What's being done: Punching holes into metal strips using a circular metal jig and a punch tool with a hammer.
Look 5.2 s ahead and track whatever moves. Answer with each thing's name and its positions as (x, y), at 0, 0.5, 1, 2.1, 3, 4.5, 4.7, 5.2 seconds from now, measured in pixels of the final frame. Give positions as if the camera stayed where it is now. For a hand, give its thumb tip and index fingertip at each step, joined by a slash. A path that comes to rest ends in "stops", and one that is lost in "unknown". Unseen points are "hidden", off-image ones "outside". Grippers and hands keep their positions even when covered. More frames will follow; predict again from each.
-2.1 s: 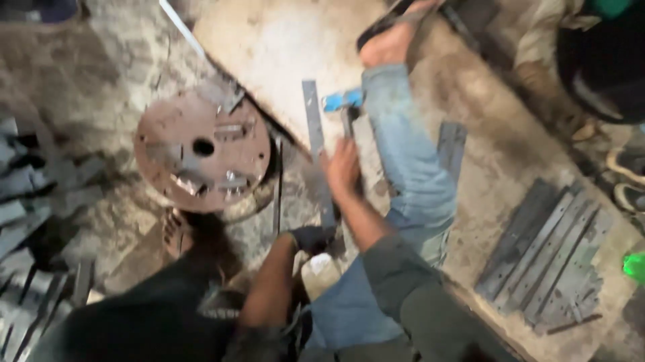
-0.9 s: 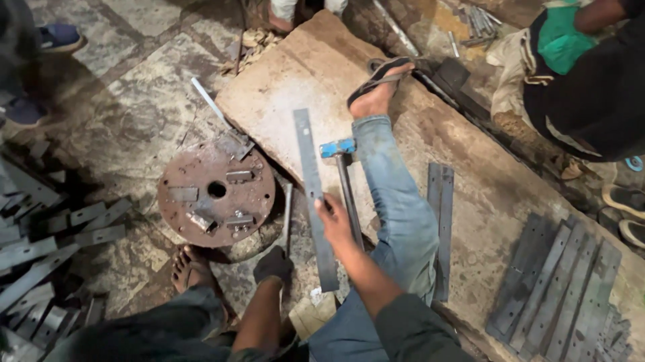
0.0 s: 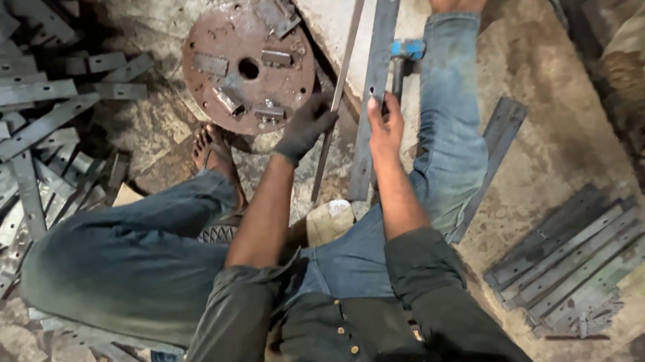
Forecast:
flat steel strip with punched holes: (373, 90) (364, 89) (365, 86) (364, 82) (376, 80) (368, 79) (367, 79) (384, 84)
thin square steel bar: (337, 101) (348, 85) (354, 83) (351, 81) (350, 74) (354, 77) (354, 77) (347, 77)
left hand: (335, 115)/(336, 99) (347, 82)/(348, 69) (352, 84)/(351, 70) (351, 81)/(350, 68) (348, 73)/(346, 60) (354, 78)/(353, 66) (353, 78)/(351, 66) (348, 75)/(345, 62)
right hand: (371, 102)/(373, 95) (362, 97)/(361, 90) (364, 94)/(365, 85) (364, 90)/(365, 80) (376, 90)/(375, 86) (366, 87)/(365, 83) (364, 88)/(364, 84) (395, 85)/(385, 72)

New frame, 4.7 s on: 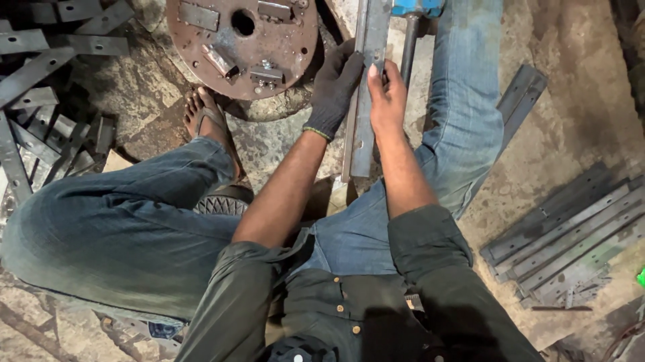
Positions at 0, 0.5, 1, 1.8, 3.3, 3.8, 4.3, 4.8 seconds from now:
flat steel strip with punched holes: (373, 58) (392, 65) (364, 59) (368, 64) (366, 53) (364, 55) (364, 53) (399, 49)
left hand: (357, 57)/(356, 42) (352, 53)/(350, 38) (359, 54)/(352, 30) (355, 53)/(356, 53) (344, 49)/(344, 35) (347, 51)/(346, 36) (347, 52)/(348, 39) (346, 47)/(349, 33)
right hand: (370, 68)/(369, 63) (403, 66)/(393, 51) (364, 68)/(367, 52) (370, 71)/(369, 56) (366, 67)/(379, 43) (365, 68)/(376, 43) (365, 65)/(377, 39) (413, 58)/(388, 41)

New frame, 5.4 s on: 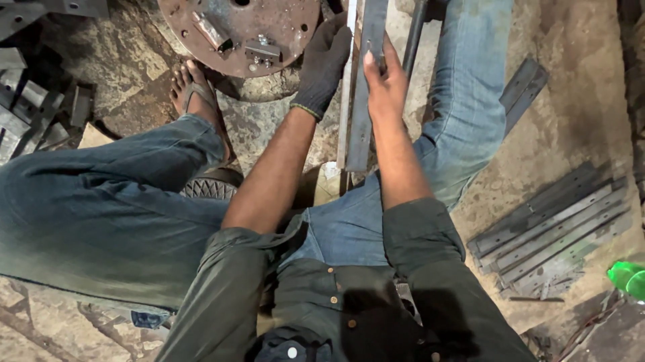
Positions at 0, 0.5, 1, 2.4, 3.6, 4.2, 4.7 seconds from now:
flat steel strip with punched holes: (370, 45) (370, 44) (371, 41) (370, 45) (408, 54) (397, 72) (384, 96)
thin square steel bar: (350, 42) (356, 44) (356, 44) (356, 45) (323, 102) (335, 125) (352, 126)
left hand: (347, 29)/(351, 15) (354, 38)/(357, 22) (355, 35)/(357, 26) (354, 40)/(357, 28) (321, 97)/(319, 94) (384, 91)/(385, 87) (363, 125)/(364, 138)
right hand: (367, 55)/(383, 30) (366, 54)/(383, 26) (367, 56)/(385, 26) (364, 55)/(382, 27) (403, 57)/(425, 38) (395, 81)/(394, 72) (389, 98)/(394, 97)

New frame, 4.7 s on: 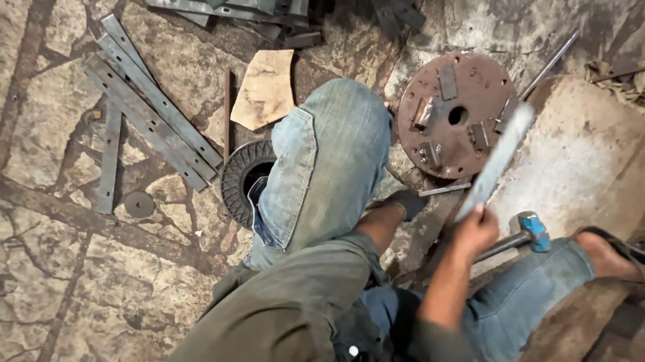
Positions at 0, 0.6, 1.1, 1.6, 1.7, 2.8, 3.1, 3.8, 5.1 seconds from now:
thin square steel bar: (423, 193) (394, 194) (430, 191) (447, 187) (447, 187) (415, 184) (402, 172) (422, 176) (437, 167)
flat steel strip with punched holes: (628, 311) (628, 311) (628, 311) (628, 311) (628, 311) (628, 311) (628, 311) (628, 311) outside
left hand: (429, 199)/(416, 207) (437, 229)/(435, 217) (455, 221)/(465, 210) (455, 221)/(465, 208) (456, 222)/(467, 206) (423, 193)/(426, 182) (414, 194)/(416, 186) (432, 184)/(425, 172) (433, 177)/(430, 165)
right hand: (479, 206)/(480, 208) (402, 178)/(411, 163) (472, 195)/(460, 192) (489, 188)/(467, 184) (492, 188)/(470, 183) (422, 184)/(426, 187) (406, 166)/(409, 169) (548, 243)/(570, 254) (491, 345)/(485, 338)

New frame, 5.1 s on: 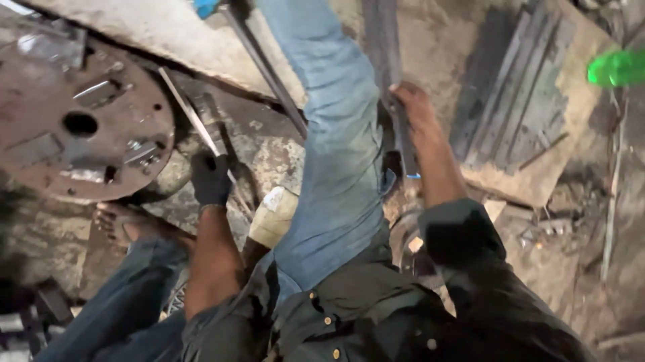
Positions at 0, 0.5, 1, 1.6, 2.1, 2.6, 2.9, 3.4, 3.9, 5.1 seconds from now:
thin square steel bar: (214, 151) (156, 123) (182, 132) (195, 122) (191, 120) (193, 117) (194, 117) (192, 120) (194, 116) (188, 118)
flat steel strip with punched holes: (393, 80) (254, 68) (212, 118) (209, 110) (208, 107) (210, 103) (211, 103) (207, 107) (212, 103) (211, 99)
left hand: (223, 157)/(212, 158) (152, 117)/(117, 101) (153, 110)/(147, 100) (177, 108)/(170, 95) (175, 110)/(171, 96) (177, 105)/(179, 97) (177, 104)/(176, 94) (172, 105)/(170, 91) (178, 104)/(177, 94) (169, 106)/(175, 94)
right hand: (392, 88)/(389, 90) (244, 52)/(240, 55) (200, 126)/(198, 119) (195, 120)/(195, 117) (193, 114)/(193, 107) (198, 113)/(197, 107) (194, 116)/(194, 108) (192, 122)/(193, 112) (195, 114)/(194, 104) (200, 109)/(199, 102)

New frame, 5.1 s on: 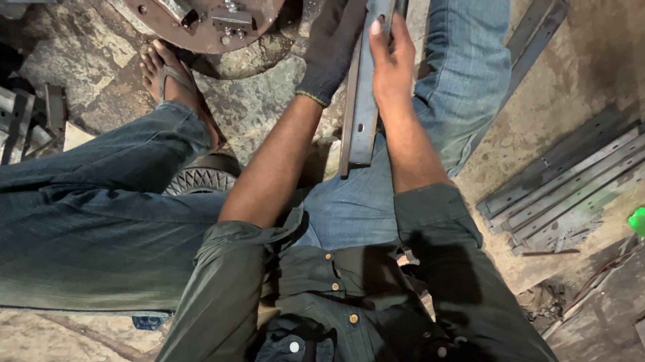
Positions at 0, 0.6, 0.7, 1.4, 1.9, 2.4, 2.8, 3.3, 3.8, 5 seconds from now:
thin square steel bar: (359, 28) (345, 31) (342, 31) (335, 30) (355, 29) (361, 32) (360, 33) stops
flat steel strip with punched holes: (378, 22) (390, 27) (397, 26) (384, 24) (376, 20) (381, 21) (378, 24) (376, 23) (393, 25) (371, 25)
left hand: (358, 1)/outside outside outside outside outside/(352, 17) (364, 3)/outside (359, 4)/(365, 10) (359, 10)/(359, 12) (355, 5)/(362, 24) (354, 12)/(358, 12)
right hand: (375, 27)/(374, 18) (385, 37)/(377, 6) (400, 33)/outside (387, 39)/(371, 37) (381, 30)/(380, 20) (384, 27)/(383, 29) (380, 29)/(380, 14) (381, 19)/(377, 20) (425, 18)/(396, 2) (377, 28)/(372, 29)

